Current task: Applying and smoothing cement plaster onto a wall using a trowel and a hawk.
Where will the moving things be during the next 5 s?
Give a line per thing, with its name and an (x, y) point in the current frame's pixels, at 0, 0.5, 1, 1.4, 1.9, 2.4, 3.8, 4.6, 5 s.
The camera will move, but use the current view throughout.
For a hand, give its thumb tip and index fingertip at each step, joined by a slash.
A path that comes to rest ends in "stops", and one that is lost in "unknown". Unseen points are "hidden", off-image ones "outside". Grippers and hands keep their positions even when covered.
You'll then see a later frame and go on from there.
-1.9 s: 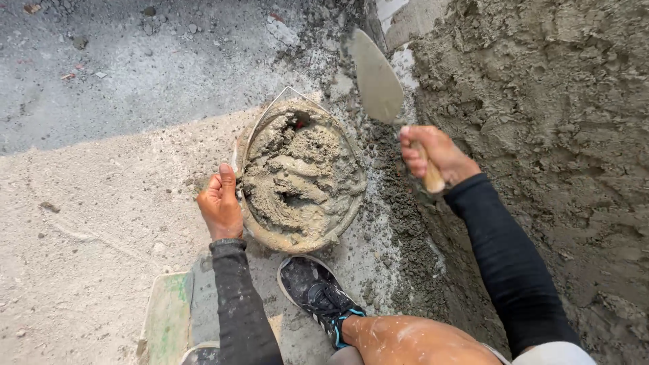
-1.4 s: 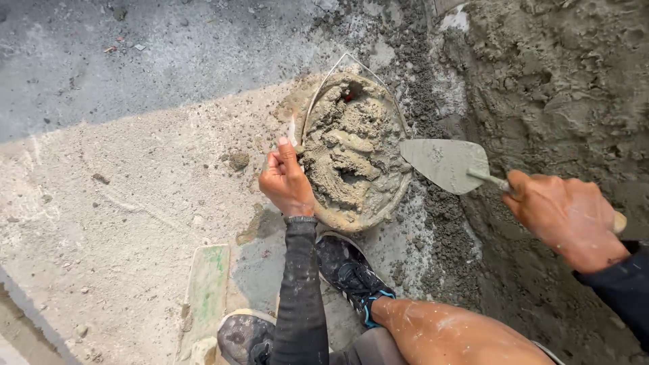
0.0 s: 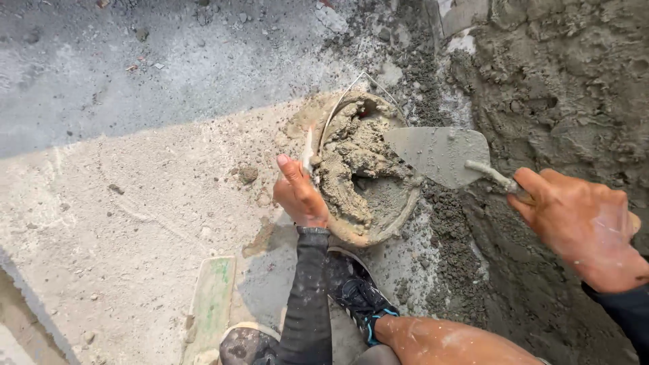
steel trowel with wooden handle: (467, 162) (379, 187) (512, 71) (498, 43) (641, 70) (533, 73) (384, 194) (471, 138) outside
mortar-caked bucket with wire handle: (365, 169) (345, 170) (361, 185) (361, 177) (356, 180) (361, 176) (361, 172) (346, 163) (365, 173)
left hand: (278, 160)/(308, 178) (247, 180)/(282, 188) (245, 179)/(289, 193) (252, 173)/(288, 189) (252, 172)/(287, 184) (253, 159)/(286, 174) (276, 179)/(306, 183) (228, 143)/(277, 153) (248, 162)/(294, 161)
right hand: (514, 195)/(536, 190) (417, 207)/(428, 202) (521, 105)/(520, 117) (509, 74)/(515, 86) (639, 115)/(637, 132) (596, 115)/(587, 137) (409, 223)/(420, 214) (528, 193)/(532, 206) outside

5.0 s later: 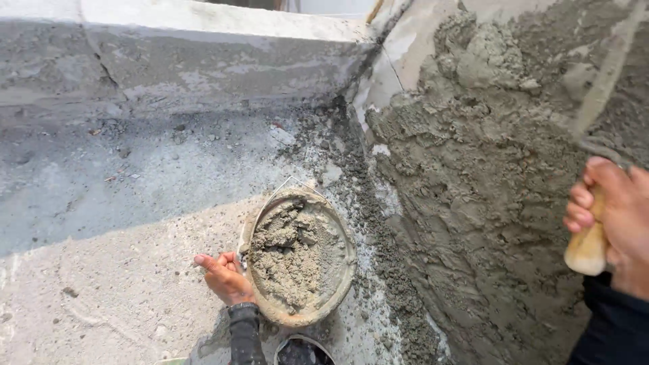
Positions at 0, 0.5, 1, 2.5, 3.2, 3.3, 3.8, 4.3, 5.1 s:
steel trowel with wooden handle: (590, 117) (491, 90) (463, 183) (534, 154) (401, 246) (367, 260) (340, 266) (377, 267) (334, 271)
mortar-caked bucket with wire handle: (299, 257) (302, 255) (303, 257) (301, 256) (296, 262) (295, 260) (285, 258) (288, 260) (287, 265)
left hand: (192, 261)/(237, 258) (200, 260)/(241, 260) (205, 255)/(246, 259) (203, 252)/(240, 261) (234, 247)/(252, 268) (237, 248)/(249, 262) (217, 263)/(248, 271) (217, 263)/(243, 277) (185, 267)/(228, 270)
right hand: (571, 149)/(571, 163) (500, 111)/(502, 123) (495, 212)/(512, 220) (544, 191)/(567, 203) (432, 277)/(439, 273) (399, 279)/(409, 271) (361, 289)/(376, 286) (399, 279)/(416, 278) (359, 287)/(374, 288)

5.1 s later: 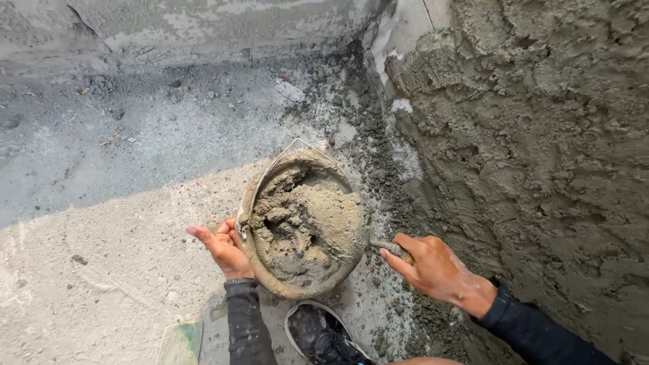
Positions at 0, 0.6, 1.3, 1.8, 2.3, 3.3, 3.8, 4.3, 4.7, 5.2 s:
steel trowel with wooden handle: (355, 235) (541, 57) (423, 60) (522, 112) (377, 137) (356, 242) (342, 256) (324, 244) (385, 75) (450, 3)
left hand: (195, 228)/(241, 229) (213, 229)/(251, 234) (213, 228)/(252, 237) (214, 224)/(253, 236) (209, 226)/(245, 242) (237, 219)/(261, 228) (230, 237)/(262, 237) (187, 231)/(238, 227) (197, 226)/(248, 227) (209, 234)/(248, 241)
right hand: (383, 254)/(400, 255) (531, 79)/(529, 104) (432, 70)/(434, 88) (526, 136)/(521, 161) (416, 154)/(422, 171) (394, 261)/(394, 255) (364, 286)/(371, 271) (361, 263)/(375, 269) (418, 95)/(424, 121) (471, 17)/(474, 36)

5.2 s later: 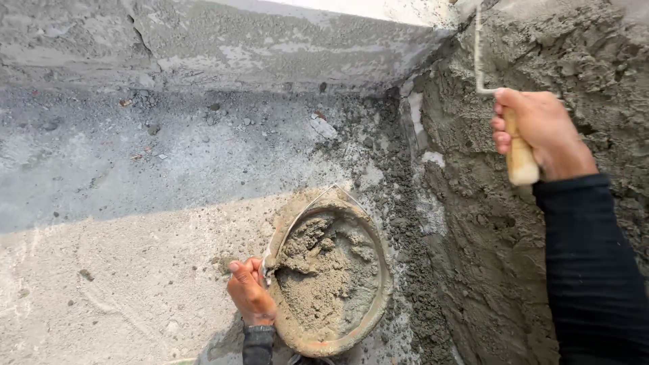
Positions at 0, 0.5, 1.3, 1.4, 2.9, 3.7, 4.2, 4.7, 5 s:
steel trowel with wooden handle: (483, 81) (554, 76) (454, 168) (495, 66) (351, 284) (346, 294) (626, 276) outside (411, 270)
mortar-caked bucket with wire handle: (329, 276) (329, 278) (324, 279) (325, 280) (326, 271) (329, 264) (341, 255) (340, 262) (336, 254)
left hand: (230, 269)/(264, 279) (238, 261)/(263, 279) (221, 263)/(249, 281) (223, 264)/(249, 282) (266, 264)/(282, 287) (288, 253)/(302, 267) (246, 214)/(283, 230) (257, 229)/(274, 250) (284, 221)/(281, 247)
right hand: (502, 95)/(504, 111) (567, 94)/(564, 112) (532, 210)/(525, 236) (532, 106)/(522, 135) (382, 304)/(383, 301) (372, 324)/(383, 333) outside outside (443, 313)/(446, 294)

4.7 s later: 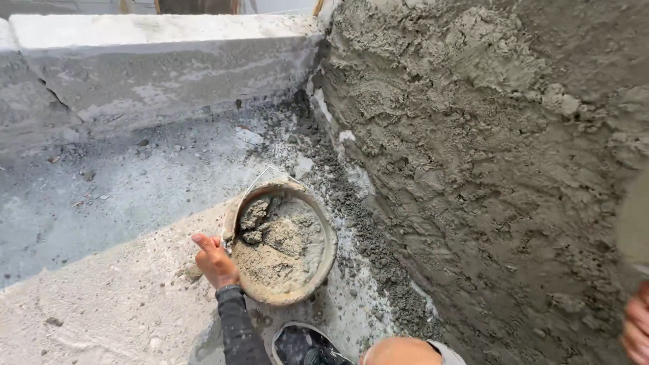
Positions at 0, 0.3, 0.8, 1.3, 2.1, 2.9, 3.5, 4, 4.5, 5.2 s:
steel trowel with wooden handle: (636, 228) (330, 222) (302, 231) (349, 217) (288, 256) (431, 41) (429, 44) (564, 144) (351, 140) (359, 229)
mortar-caked bucket with wire handle: (280, 241) (271, 237) (265, 234) (264, 235) (271, 226) (265, 238) (270, 243) (269, 241) (273, 236) (274, 234)
left hand: (193, 239)/(220, 254) (218, 226)/(228, 250) (216, 230)/(231, 258) (217, 230)/(237, 255) (198, 235)/(226, 249) (179, 255)/(216, 264) (179, 243)/(217, 253) (178, 240)/(214, 249) (176, 230)/(212, 243) (170, 233)/(203, 248)
right hand: (632, 310)/(628, 311) (363, 244)/(361, 229) (336, 239)/(334, 233) (369, 232)/(388, 230) (308, 270)/(313, 268) (442, 59)/(445, 83) (442, 61)/(443, 82) (592, 180)/(594, 203) (426, 174)/(414, 186) (391, 254)/(392, 242)

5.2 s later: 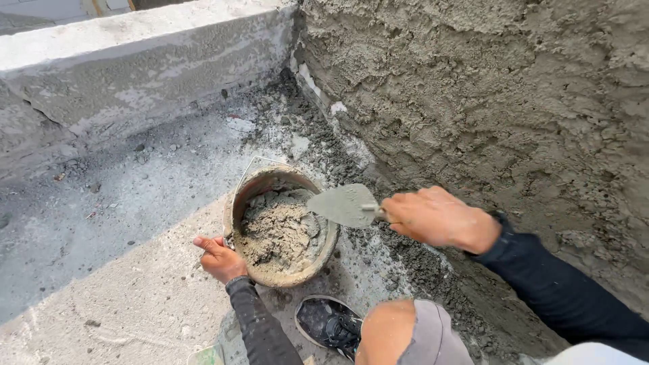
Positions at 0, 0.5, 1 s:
steel trowel with wooden handle: (360, 207) (299, 271) hidden
mortar-caked bucket with wire handle: (283, 225) (252, 281) hidden
left hand: (195, 239)/(227, 248) (80, 275)/(106, 292) unknown
right hand: (394, 226)/(395, 214) (270, 275)/(284, 262) outside

